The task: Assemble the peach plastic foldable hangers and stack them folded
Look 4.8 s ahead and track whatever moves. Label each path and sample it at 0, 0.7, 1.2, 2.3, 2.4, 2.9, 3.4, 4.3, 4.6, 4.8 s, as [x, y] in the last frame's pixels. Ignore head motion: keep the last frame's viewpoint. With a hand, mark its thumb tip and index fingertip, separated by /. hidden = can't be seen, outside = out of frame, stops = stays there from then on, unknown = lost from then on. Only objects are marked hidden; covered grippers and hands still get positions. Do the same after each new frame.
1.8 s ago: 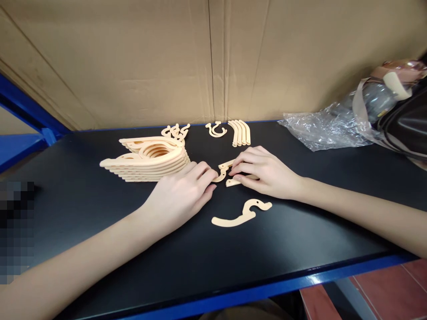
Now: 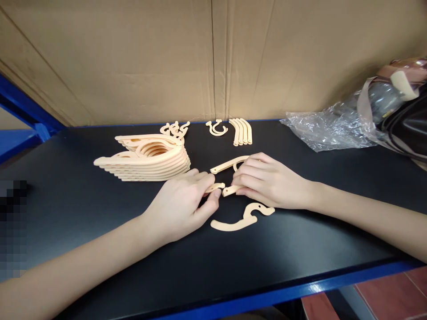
peach curved hanger end piece: [210, 188] [212, 194] [215, 194] [213, 184] [214, 185] [213, 191] [215, 195] stops
left hand: [217, 189]/[205, 202] [224, 199]/[205, 204] [227, 197]/[207, 203] [219, 188]/[207, 195] [220, 190]/[208, 195] [230, 199]/[207, 202] [230, 201]/[207, 199] [224, 196]/[202, 194] stops

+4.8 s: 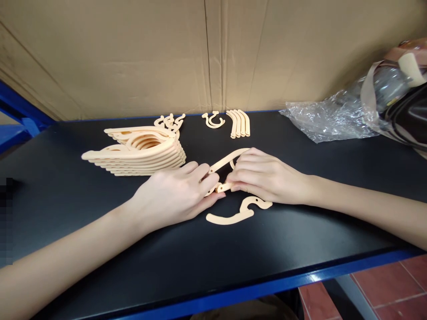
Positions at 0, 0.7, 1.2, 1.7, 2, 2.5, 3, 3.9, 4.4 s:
peach foldable hanger body with hook: [234, 164] [233, 164] [232, 164] [233, 165] [233, 164] [233, 164] [233, 165] [226, 169] [225, 170]
peach curved hanger end piece: [211, 190] [211, 189] [210, 188] [213, 187] [214, 186] hidden hidden [159, 182] [213, 176]
left hand: [221, 191]/[203, 188] [223, 191]/[201, 189] [224, 195]/[202, 191] [223, 194]/[200, 190] [222, 194]/[198, 189] [221, 189]/[197, 191] [218, 189]/[198, 190] [212, 203]/[206, 205] [217, 204]/[230, 199]
right hand: [232, 189]/[231, 189] [232, 189]/[230, 187] [232, 188]/[231, 186] [232, 188]/[231, 186] [232, 187]/[231, 186] [232, 187]/[231, 187] [233, 186]/[233, 188] [236, 163]/[232, 158] [236, 161]/[231, 164]

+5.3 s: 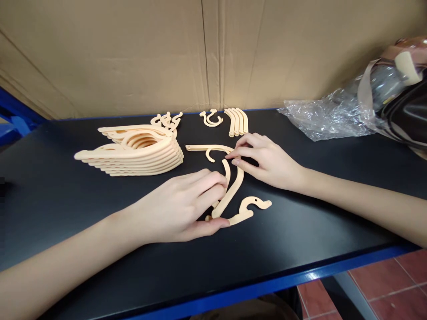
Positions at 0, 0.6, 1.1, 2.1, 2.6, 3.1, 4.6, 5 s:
peach foldable hanger body with hook: [223, 166] [219, 164] [226, 172] [206, 191] [207, 187] [209, 181] [206, 175] [206, 174]
peach curved hanger end piece: [242, 213] [242, 213] [242, 213] [242, 213] [242, 213] [277, 195] [258, 173] [258, 178]
left hand: [227, 218]/[222, 200] [212, 193]/[228, 180] [211, 178]/[210, 176] [203, 178]/[211, 174] [194, 173]/[204, 176] [199, 168]/[203, 178] [240, 208]/[231, 202] [239, 207]/[232, 203]
right hand: [234, 161]/[227, 159] [235, 161]/[228, 160] [236, 158]/[241, 162] [233, 191]/[238, 188] [243, 205]/[255, 188] [264, 187]/[265, 197] [258, 179]/[260, 180] [259, 181]/[259, 188]

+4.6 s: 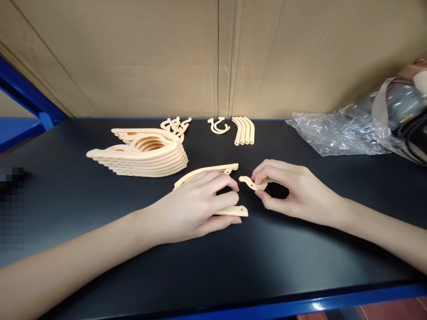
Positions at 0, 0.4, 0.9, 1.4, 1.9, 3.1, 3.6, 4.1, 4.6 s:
peach foldable hanger body with hook: [208, 182] [209, 181] [208, 180] [209, 182] [210, 183] [213, 194] [213, 202] [217, 211] [222, 198]
peach curved hanger end piece: [262, 185] [260, 190] [261, 200] [260, 209] [262, 217] [252, 195] [247, 210] [238, 235] hidden
left hand: [240, 220]/[231, 212] [238, 219]/[232, 214] [238, 216]/[234, 215] [238, 220]/[243, 211] [237, 217]/[239, 214] [225, 185]/[231, 181] [214, 178]/[226, 179] [213, 173]/[224, 172] [213, 174]/[231, 171]
right hand: [261, 191]/[263, 192] [262, 194]/[261, 201] [263, 206]/[257, 212] [261, 216]/[255, 215] [257, 221]/[261, 213] [254, 218]/[255, 204] [259, 248]/[254, 222] [267, 271]/[252, 255] [272, 215]/[247, 219]

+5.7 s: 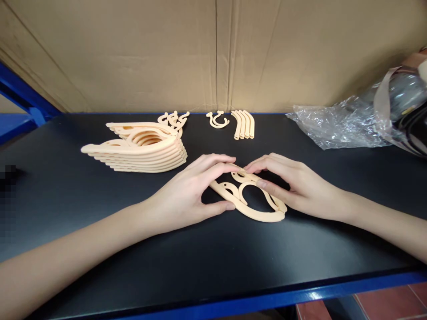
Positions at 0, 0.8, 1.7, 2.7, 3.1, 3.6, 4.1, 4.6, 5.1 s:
peach foldable hanger body with hook: [252, 195] [248, 185] [255, 185] [162, 147] [133, 134] stops
left hand: [233, 203]/[242, 172] [235, 201]/[242, 162] [233, 189]/[242, 155] unknown
right hand: [258, 184]/[248, 177] [262, 178]/[253, 180] [267, 175]/[253, 170] [265, 152]/[252, 164] [261, 157]/[251, 166] [260, 159]/[251, 168] [259, 161]/[250, 168] stops

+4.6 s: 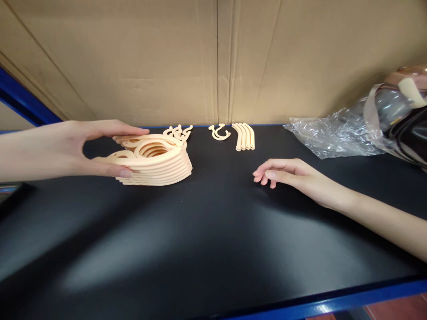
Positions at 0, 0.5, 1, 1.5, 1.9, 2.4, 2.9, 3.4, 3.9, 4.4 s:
peach curved hanger end piece: hidden hidden hidden hidden hidden [181, 136] [180, 136] [198, 147] [215, 186] [230, 186]
peach curved hanger end piece: hidden hidden hidden hidden hidden [186, 133] [186, 133] [206, 145] [232, 188] [233, 198]
left hand: [133, 164]/[142, 136] [137, 164]/[143, 136] [141, 165]/[140, 134] [190, 180]/[198, 157] [213, 215]/[225, 196] [212, 211]/[224, 196] [210, 209]/[224, 196] [211, 210]/[225, 198] [217, 207]/[225, 187] [219, 215]/[237, 204]
right hand: [262, 174]/[254, 179] [262, 175]/[254, 179] [262, 176]/[253, 179] [259, 179]/[252, 181] [256, 187]/[250, 188] [215, 151]/[212, 152] [198, 143]/[185, 147] [221, 158]/[207, 163] [249, 223]/[224, 217] [249, 242]/[222, 238]

